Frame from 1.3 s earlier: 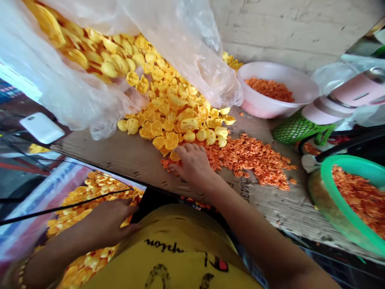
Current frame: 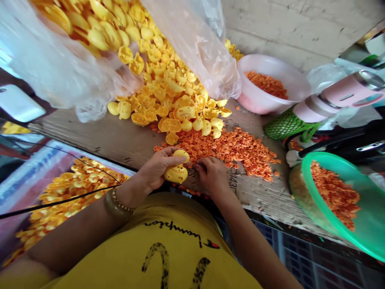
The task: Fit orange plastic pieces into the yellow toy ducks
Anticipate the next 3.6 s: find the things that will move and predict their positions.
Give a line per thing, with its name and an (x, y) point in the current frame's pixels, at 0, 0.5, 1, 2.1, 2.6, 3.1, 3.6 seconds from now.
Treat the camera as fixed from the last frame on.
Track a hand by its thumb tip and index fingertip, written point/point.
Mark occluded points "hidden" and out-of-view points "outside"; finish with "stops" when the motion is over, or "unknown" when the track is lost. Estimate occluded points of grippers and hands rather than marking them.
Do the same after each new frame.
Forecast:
yellow toy duck shell: (177, 169) (182, 171) (186, 175) (186, 176) (192, 178) (182, 174) (186, 171)
left hand: (189, 159)/(185, 151) (191, 160)/(188, 157) (193, 158)/(196, 164) (194, 160)/(198, 158) (196, 172)/(197, 168) (185, 156)/(189, 157) (186, 155)/(193, 157)
right hand: (198, 164)/(198, 166) (204, 175)/(201, 176) (206, 179)/(198, 178) (208, 178)/(202, 185) (185, 194)/(184, 203) (209, 156)/(207, 156) (215, 168)/(213, 168)

